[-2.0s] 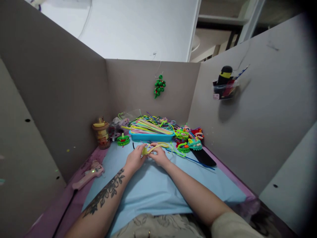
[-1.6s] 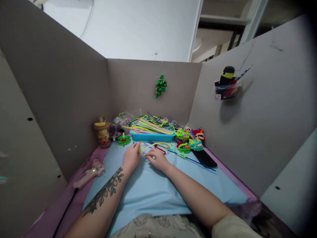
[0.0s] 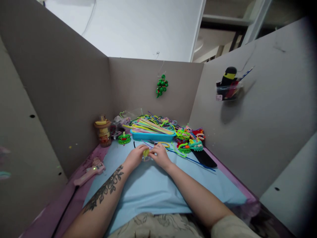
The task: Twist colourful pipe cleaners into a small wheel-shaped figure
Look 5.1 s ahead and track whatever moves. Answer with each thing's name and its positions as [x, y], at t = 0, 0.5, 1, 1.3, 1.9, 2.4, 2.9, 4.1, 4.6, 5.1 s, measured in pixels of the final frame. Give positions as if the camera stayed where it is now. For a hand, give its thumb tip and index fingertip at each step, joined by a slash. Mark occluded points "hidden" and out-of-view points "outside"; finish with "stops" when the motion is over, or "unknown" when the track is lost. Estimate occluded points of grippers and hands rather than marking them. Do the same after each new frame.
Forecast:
yellow and lilac pipe cleaner wheel: [147, 153] [147, 152] [145, 150] [145, 150] [146, 152] [147, 153] [146, 152] [145, 147] [146, 147] [148, 150]
left hand: [144, 153]/[150, 148] [145, 157]/[151, 147] [144, 153]/[144, 148] [144, 153]/[145, 148] [144, 155]/[147, 151] [145, 155]/[149, 150] [146, 154]/[150, 146] [141, 152]/[144, 144] [140, 153]/[145, 145] [143, 155]/[148, 149]
right hand: [149, 154]/[148, 155] [150, 153]/[149, 153] [150, 151]/[149, 149] [148, 153]/[148, 153] [148, 156]/[147, 155] [150, 151]/[151, 151] [149, 151]/[149, 150] [152, 152]/[150, 152] [153, 149]/[151, 150] [157, 145]/[155, 147]

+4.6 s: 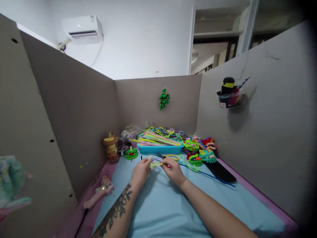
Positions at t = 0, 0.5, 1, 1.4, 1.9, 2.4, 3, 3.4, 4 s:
left hand: [149, 169]/[153, 160] [152, 171]/[157, 164] [154, 170]/[158, 164] [153, 167]/[152, 160] [156, 165]/[153, 166] [153, 163]/[149, 162] [150, 164]/[149, 158] [154, 171]/[157, 160] [154, 170]/[156, 160]
right hand: [162, 165]/[159, 166] [165, 159]/[163, 162] [158, 168]/[159, 168] [161, 165]/[161, 154] [154, 173]/[152, 174] [157, 178]/[153, 181] [160, 170]/[157, 168] [159, 167]/[158, 167] [159, 167]/[157, 167]

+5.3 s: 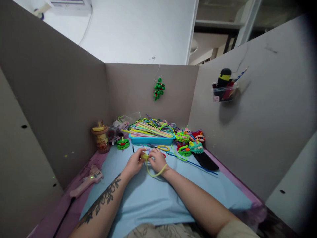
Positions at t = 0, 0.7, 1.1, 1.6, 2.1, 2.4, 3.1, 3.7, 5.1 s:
yellow and lilac pipe cleaner wheel: [146, 156] [144, 156] [145, 156] [146, 157] [145, 161] [145, 162] [145, 164] [145, 157] [141, 151]
left hand: [143, 160]/[146, 151] [143, 158]/[145, 153] [143, 157]/[145, 149] [142, 158]/[146, 152] [142, 158]/[146, 154] [142, 160]/[146, 158] [144, 161]/[147, 159] [141, 158]/[146, 149] [136, 157]/[142, 152]

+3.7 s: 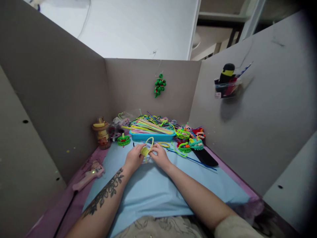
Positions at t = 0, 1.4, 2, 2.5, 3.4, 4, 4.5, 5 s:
yellow and lilac pipe cleaner wheel: [146, 153] [142, 147] [144, 149] [142, 148] [146, 150] [144, 149] [146, 151] [145, 152]
left hand: [142, 154]/[147, 145] [137, 153]/[143, 148] [142, 154]/[144, 149] [139, 152]/[142, 147] [144, 157]/[146, 152] stops

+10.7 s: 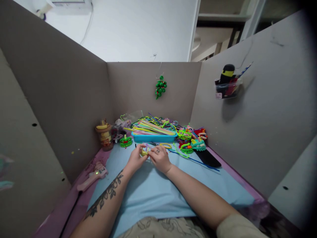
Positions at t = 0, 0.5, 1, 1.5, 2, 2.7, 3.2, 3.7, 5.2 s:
left hand: [147, 156]/[146, 148] [147, 155]/[144, 149] [145, 157]/[147, 152] [145, 157]/[148, 153] [145, 157]/[148, 152] [146, 154]/[146, 148] [139, 153]/[140, 147] [145, 153]/[145, 147] [142, 149]/[144, 148]
right hand: [150, 155]/[147, 155] [150, 156]/[146, 154] [150, 158]/[148, 158] [148, 158]/[148, 158] [150, 156]/[149, 157] [150, 153]/[149, 153] [166, 140]/[167, 138] [151, 152]/[150, 149] [154, 151]/[152, 152]

